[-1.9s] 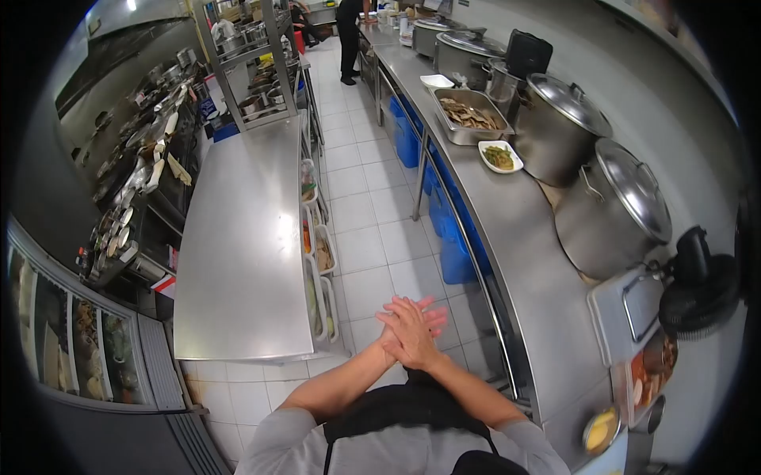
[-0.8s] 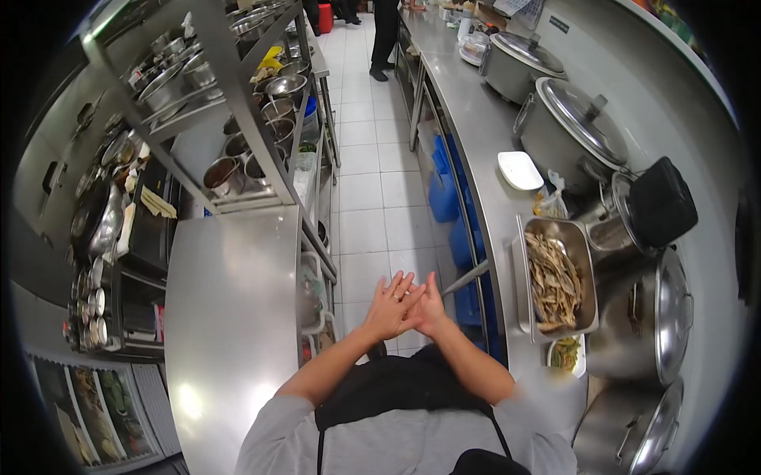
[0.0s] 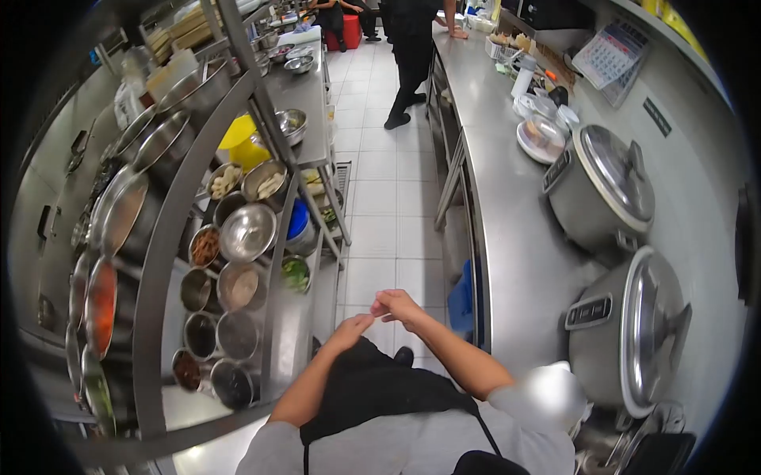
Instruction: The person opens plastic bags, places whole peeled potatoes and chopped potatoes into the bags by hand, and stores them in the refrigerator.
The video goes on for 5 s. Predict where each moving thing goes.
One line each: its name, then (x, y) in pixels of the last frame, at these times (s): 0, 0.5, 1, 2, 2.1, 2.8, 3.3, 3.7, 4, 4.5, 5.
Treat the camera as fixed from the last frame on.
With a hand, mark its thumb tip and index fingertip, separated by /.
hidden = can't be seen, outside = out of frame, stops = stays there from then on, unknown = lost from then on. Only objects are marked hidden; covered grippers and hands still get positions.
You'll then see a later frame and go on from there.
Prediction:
left hand: (370, 317)/(372, 321) (389, 179)/(392, 187) (393, 113)/(396, 118) (354, 96)/(352, 100) (361, 75)/(358, 78) (417, 12)/(419, 13) (428, 5)/(429, 3) outside outside outside outside
right hand: (377, 294)/(376, 306) (399, 184)/(404, 193) (408, 138)/(407, 136) (432, 36)/(435, 35) (433, 37)/(436, 36) (430, 16)/(432, 17) outside outside outside outside outside

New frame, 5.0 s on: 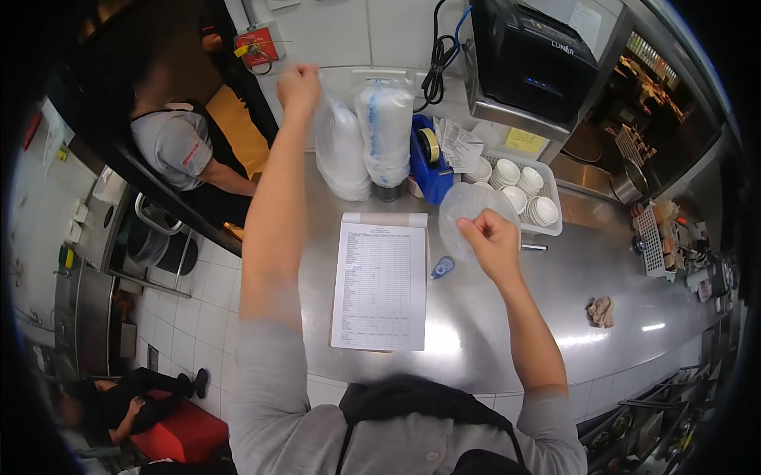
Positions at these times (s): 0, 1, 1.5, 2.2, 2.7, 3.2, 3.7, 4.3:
clear plastic bag: (473, 216) (502, 346) (538, 399) (622, 433) (664, 408) (686, 395) (708, 364) (715, 354)
clear plastic bag: (333, 131) (338, 134) (363, 57) (626, 410) (670, 371) (688, 372) (701, 358) (713, 344)
left hand: (313, 66)/(309, 74) (335, 84)/(331, 86) (263, 98)/(297, 82) (634, 410)/(641, 394) (681, 354)/(679, 353) (693, 366)/(693, 366) (701, 363)/(708, 351) (716, 342)/(716, 342)
right hand: (463, 222)/(475, 233) (556, 337)/(550, 345) (583, 378)/(573, 387) (636, 404)/(634, 400) (679, 407)/(677, 406) (692, 410)/(692, 407) (715, 366)/(714, 365) (720, 363)/(718, 363)

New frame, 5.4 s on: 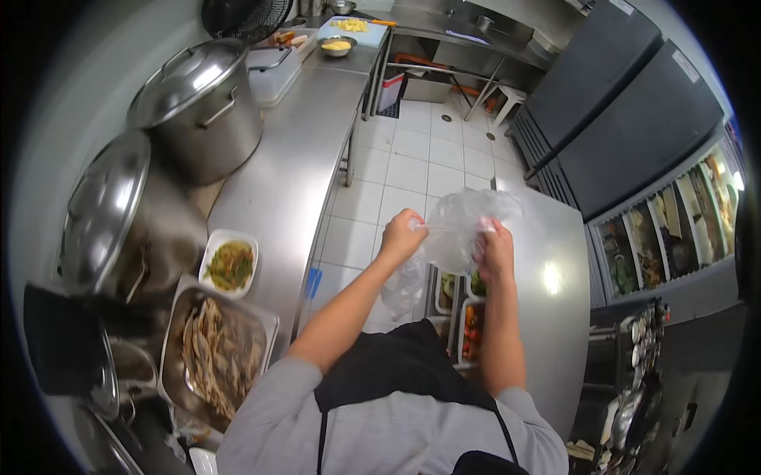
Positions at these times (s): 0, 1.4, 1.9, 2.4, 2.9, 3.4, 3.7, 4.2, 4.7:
clear plastic bag: (464, 228) (334, 41) (340, 32) (354, 36) (351, 32) (351, 23) (360, 23) (358, 34) (355, 36)
clear plastic bag: (404, 285) (362, 55) (378, 40) (393, 45) (391, 37) (386, 34) (385, 33) (391, 38) (385, 64)
shallow steel bowl: (337, 46) (333, 54) (370, 37) (353, 44) (353, 30) (348, 18) (339, 40) stops
whole peeled potatoes: (337, 46) (337, 46) (371, 32) (357, 39) (354, 27) (354, 29) (357, 30) (357, 38) (358, 37)
left hand: (423, 234)/(421, 225) (329, 45)/(329, 50) (345, 33)/(343, 38) (368, 36)/(365, 38) (366, 27)/(359, 30) (356, 29)/(355, 32) (356, 26)/(354, 27) (362, 30)/(361, 31) (358, 52)/(342, 53)
right hand: (479, 221)/(477, 226) (347, 41)/(342, 41) (362, 27)/(345, 29) (344, 32)/(333, 37) (335, 25)/(333, 27) (347, 5)/(335, 6) (340, 31)/(329, 29) (364, 45)/(347, 32) (345, 32)/(341, 31)

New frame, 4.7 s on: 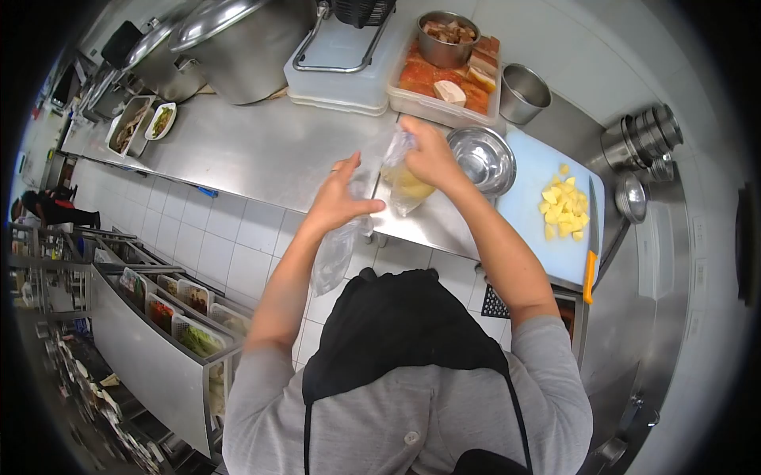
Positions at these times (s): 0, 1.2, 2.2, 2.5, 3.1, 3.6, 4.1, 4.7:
clear plastic bag: (404, 176) (430, 176) (418, 167) (502, 216) (415, 194) (423, 176) (405, 165) (407, 194)
clear plastic bag: (337, 249) (370, 241) (355, 155) (375, 92) (381, 245) (386, 258) (383, 257) (382, 249)
whole peeled potatoes: (409, 184) (419, 200) (409, 161) (500, 218) (416, 199) (430, 185) hidden hidden
left hand: (373, 192)/(362, 161) (417, 179)/(420, 178) (421, 133)/(428, 130) (446, 180)/(478, 178) (403, 173)/(411, 162) (389, 182)/(393, 170) (386, 183)/(389, 177) (397, 179)/(396, 171)
right hand: (407, 147)/(401, 136) (479, 130)/(484, 125) (416, 180)/(405, 197) (417, 162)/(416, 147) (411, 168)/(411, 172) (401, 188)/(397, 174) (397, 188)/(393, 175) (409, 178)/(408, 177)

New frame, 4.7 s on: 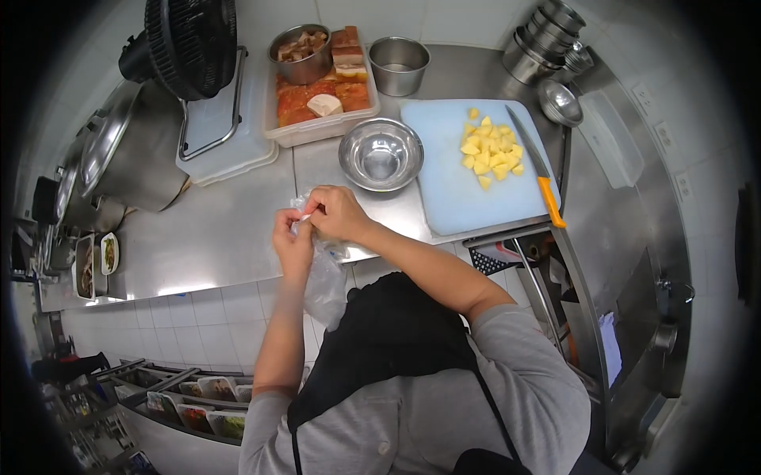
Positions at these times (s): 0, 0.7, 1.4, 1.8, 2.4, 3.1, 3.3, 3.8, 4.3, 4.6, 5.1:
clear plastic bag: (321, 226) (328, 232) (311, 228) (327, 296) outside outside outside outside outside outside outside
clear plastic bag: (325, 285) (308, 292) (343, 291) (382, 340) outside outside outside outside outside outside outside
whole peeled potatoes: hidden (331, 237) (339, 275) (344, 299) outside outside outside outside outside outside outside
left hand: (306, 217)/(302, 209) (308, 222)/(312, 220) (310, 237)/(305, 231) (328, 293)/(325, 288) outside outside outside outside outside outside outside
right hand: (314, 212)/(314, 211) (318, 212)/(316, 207) (316, 237)/(318, 233) (326, 295)/(321, 293) outside outside outside unknown

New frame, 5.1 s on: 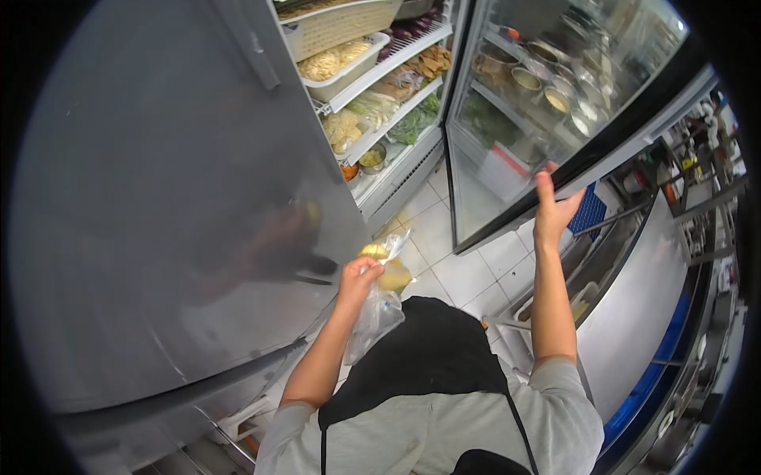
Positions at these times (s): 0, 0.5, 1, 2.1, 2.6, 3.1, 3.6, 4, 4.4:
clear plastic bag: (390, 264) (414, 201) (403, 142) hidden hidden hidden hidden hidden hidden
clear plastic bag: (375, 323) (404, 262) (442, 181) (401, 257) (370, 277) (363, 293) (352, 332) (360, 339) (386, 365)
whole peeled potatoes: (389, 270) (415, 208) (397, 145) hidden hidden hidden hidden hidden hidden
glass refrigerator door: (553, 107) (558, 122) (558, 122) (558, 122) (558, 122) (561, 108) (537, 133) (418, 161) (418, 161)
left hand: (382, 268)/(379, 274) (404, 201)/(404, 206) (440, 145)/(423, 121) (397, 222)/(385, 217) (382, 257)/(376, 252) (379, 263)/(372, 257) (365, 311)/(365, 301) (374, 316)/(372, 309) (412, 350)/(410, 342)
right hand: (540, 173)/(569, 162) (502, 210)/(524, 190) (410, 135)/(394, 139) (399, 81)/(395, 82) (635, 204)/(629, 202) (660, 159)/(648, 145) (543, 184)/(551, 192) (415, 275)/(423, 260) (464, 433)/(461, 433)

